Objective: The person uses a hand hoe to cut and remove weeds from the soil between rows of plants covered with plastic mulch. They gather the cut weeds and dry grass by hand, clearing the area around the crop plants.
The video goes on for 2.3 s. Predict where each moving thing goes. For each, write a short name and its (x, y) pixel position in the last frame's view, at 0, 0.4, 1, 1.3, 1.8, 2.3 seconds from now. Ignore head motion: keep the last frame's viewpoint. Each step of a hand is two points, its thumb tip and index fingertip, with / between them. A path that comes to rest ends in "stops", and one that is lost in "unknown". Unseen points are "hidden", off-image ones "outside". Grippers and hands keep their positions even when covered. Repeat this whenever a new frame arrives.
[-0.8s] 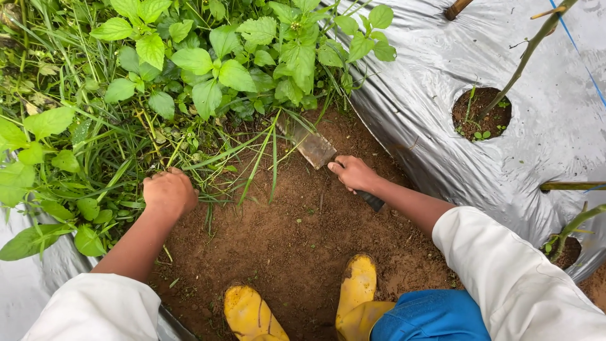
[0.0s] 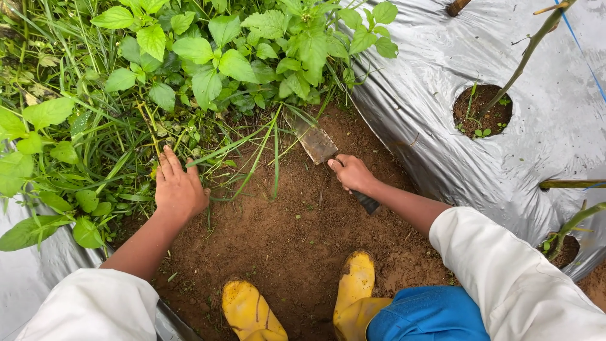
metal hand hoe with black handle: (329, 158) (325, 161) (326, 160) (336, 148) (349, 167) (355, 160)
right hand: (333, 163)/(334, 175) (333, 166)/(339, 176) (334, 163)/(337, 175) (341, 153)/(344, 165) (355, 176)/(355, 179) (360, 167)/(357, 179)

